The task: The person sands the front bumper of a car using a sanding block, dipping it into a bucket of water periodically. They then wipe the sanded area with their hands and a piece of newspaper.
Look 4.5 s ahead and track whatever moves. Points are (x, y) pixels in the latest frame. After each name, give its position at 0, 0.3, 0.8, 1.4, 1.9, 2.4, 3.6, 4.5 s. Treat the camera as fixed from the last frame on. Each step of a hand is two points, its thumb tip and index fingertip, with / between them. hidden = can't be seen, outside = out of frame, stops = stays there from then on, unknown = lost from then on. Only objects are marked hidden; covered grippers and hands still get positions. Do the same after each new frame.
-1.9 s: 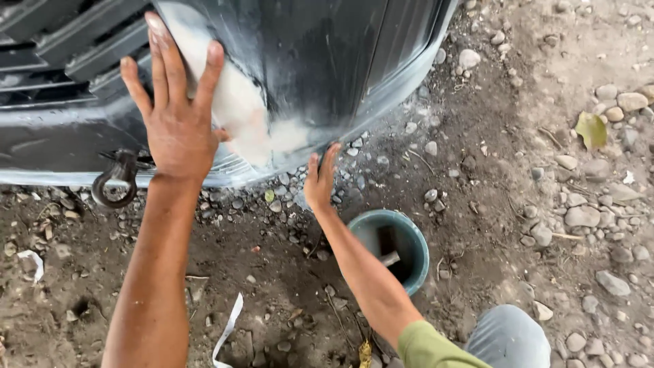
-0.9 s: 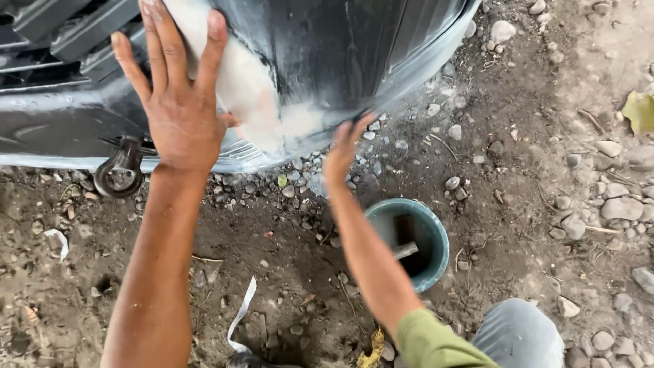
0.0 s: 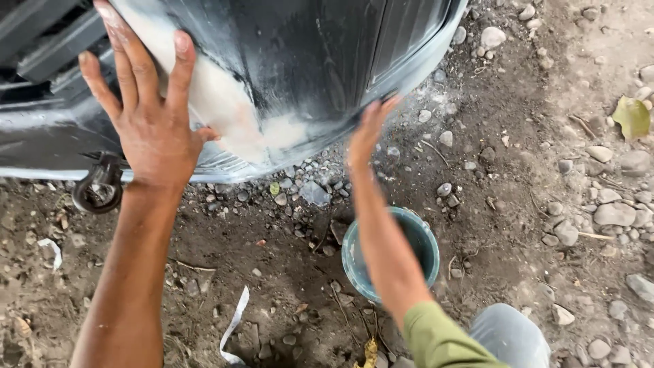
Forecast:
black sandpaper sanding block: (379, 104) (412, 73) (423, 70) (377, 99) (429, 77) (398, 105) (275, 146) (282, 143)
left hand: (219, 135)/(181, 49) (221, 136)/(180, 54) (222, 139)/(187, 49) (224, 141)/(193, 54) (225, 141)/(192, 58) (226, 141)/(187, 59) (194, 135)/(157, 58) (199, 141)/(155, 62)
right hand: (371, 104)/(396, 96) (404, 80)/(423, 74) (411, 78)/(429, 72) (373, 120)/(391, 81) (389, 107)/(421, 71) (404, 104)/(431, 58) (249, 150)/(258, 113) (263, 146)/(276, 105)

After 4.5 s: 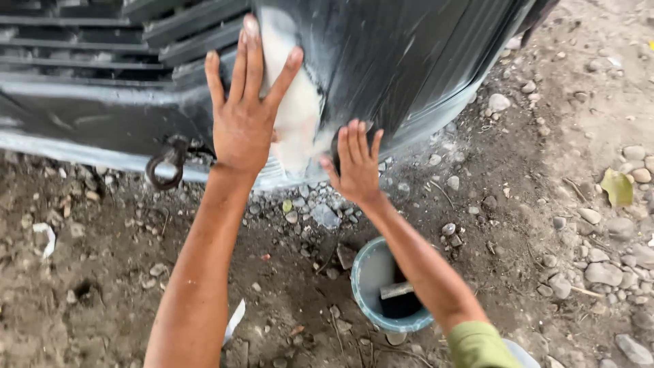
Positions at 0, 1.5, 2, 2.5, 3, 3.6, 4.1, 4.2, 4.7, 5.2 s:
black sandpaper sanding block: (347, 146) (348, 255) (372, 112) outside (308, 8) outside outside outside outside outside
left hand: (278, 128)/(297, 50) (187, 147)/(208, 91) (227, 9)/outside outside outside outside outside outside outside outside
right hand: (327, 145)/(354, 112) (346, 243)/(351, 229) (373, 114)/(378, 97) outside (354, 16)/outside outside outside outside outside outside

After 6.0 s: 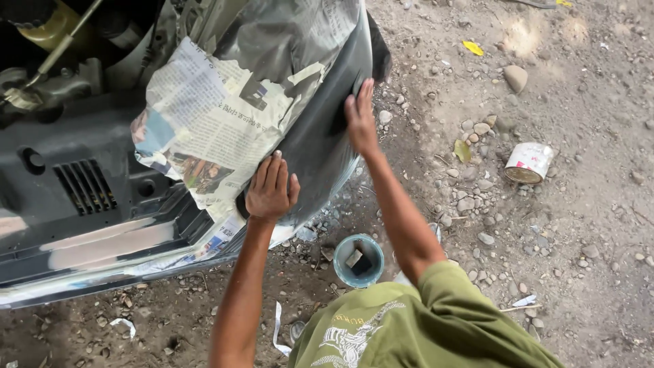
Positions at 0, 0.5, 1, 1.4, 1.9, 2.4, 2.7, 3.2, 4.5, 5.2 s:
left hand: (291, 174)/(281, 160) (289, 175)/(279, 161) (286, 176)/(276, 163) (283, 177)/(269, 168) (310, 252)/(301, 251) (316, 258)/(312, 260) (315, 260)/(312, 262) (310, 269)/(306, 270) (310, 240)/(306, 238) (310, 247)/(307, 245)
right hand: (338, 115)/(361, 89) (332, 128)/(316, 103) (329, 124)/(300, 113) (307, 145)/(279, 135) (308, 118)/(282, 104) (281, 101)/(263, 86) (284, 124)/(265, 115) (265, 176)/(241, 171) (277, 186)/(257, 173) (295, 150)/(279, 136)

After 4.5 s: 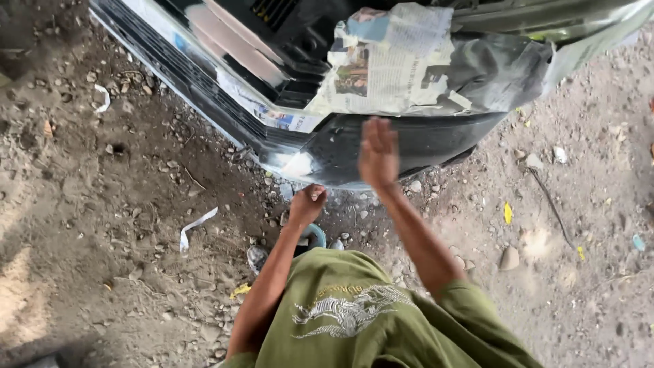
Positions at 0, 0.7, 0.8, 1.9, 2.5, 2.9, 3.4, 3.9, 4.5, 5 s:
black sandpaper sanding block: hidden hidden hidden hidden hidden hidden (424, 130) (395, 173) (360, 133) (400, 140)
left hand: (326, 194)/(322, 191) (321, 198)/(318, 195) (322, 197)/(319, 195) (322, 178)/(314, 158) (362, 151)/(362, 117) (347, 135)/(364, 98) (383, 143)/(365, 106) (383, 176)/(383, 165) (382, 125)/(351, 126) (405, 130)/(375, 131)
right hand: (368, 143)/(369, 122) (404, 141)/(407, 122) (387, 140)/(387, 123) (438, 144)/(441, 130) (457, 130)/(460, 119) (442, 114)/(442, 100) (413, 124)/(409, 116) (405, 172)/(402, 159) (445, 141)/(451, 139) (445, 136)/(453, 136)

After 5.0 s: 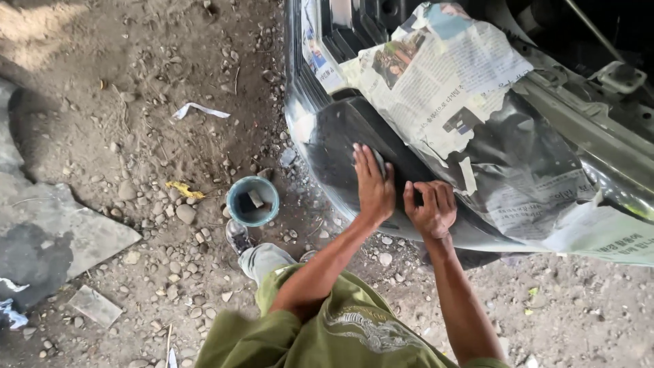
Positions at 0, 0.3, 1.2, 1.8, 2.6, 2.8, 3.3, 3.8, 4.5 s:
black sandpaper sanding block: (375, 166) (362, 162) (324, 135) (323, 133) (345, 137) (325, 127) (354, 127) (330, 111) (324, 145)
left hand: (386, 159)/(360, 141) (360, 153)/(349, 140) (326, 127)/(331, 132) (328, 120)/(335, 123) (342, 127)/(330, 124) (330, 116)/(322, 115) (350, 122)/(341, 116) (340, 113)/(327, 103) (327, 137)/(330, 141)
right hand: (411, 181)/(417, 185) (411, 178)/(417, 183) (412, 172)/(421, 180) (408, 170)/(418, 178) (410, 166)/(419, 174) stops

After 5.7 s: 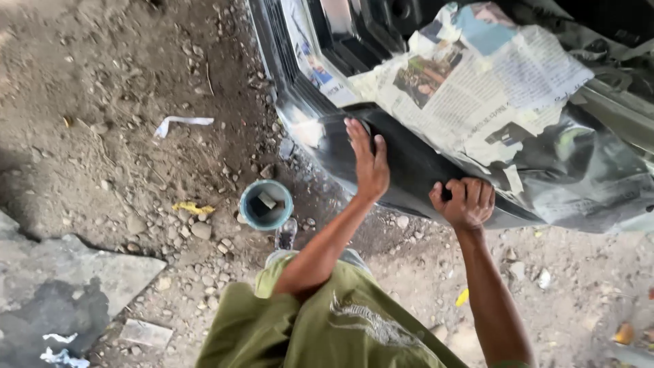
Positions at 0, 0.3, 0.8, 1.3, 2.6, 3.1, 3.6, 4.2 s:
black sandpaper sanding block: (365, 138) (366, 141) (344, 163) (351, 159) (380, 183) (420, 269) (464, 212) (520, 212)
left hand: (366, 137)/(341, 125) (360, 136)/(342, 129) (354, 156)/(335, 150) (368, 159)/(344, 146) (402, 180)/(370, 157) (429, 266)/(431, 258) (439, 190)/(453, 182) (438, 188)/(447, 177)
right hand: (442, 186)/(452, 194) (443, 188)/(455, 195) (443, 192)/(455, 200) (439, 197)/(447, 204) (456, 248)/(449, 250) (424, 267)/(427, 266) (464, 203)/(503, 215) (512, 209)/(541, 212)

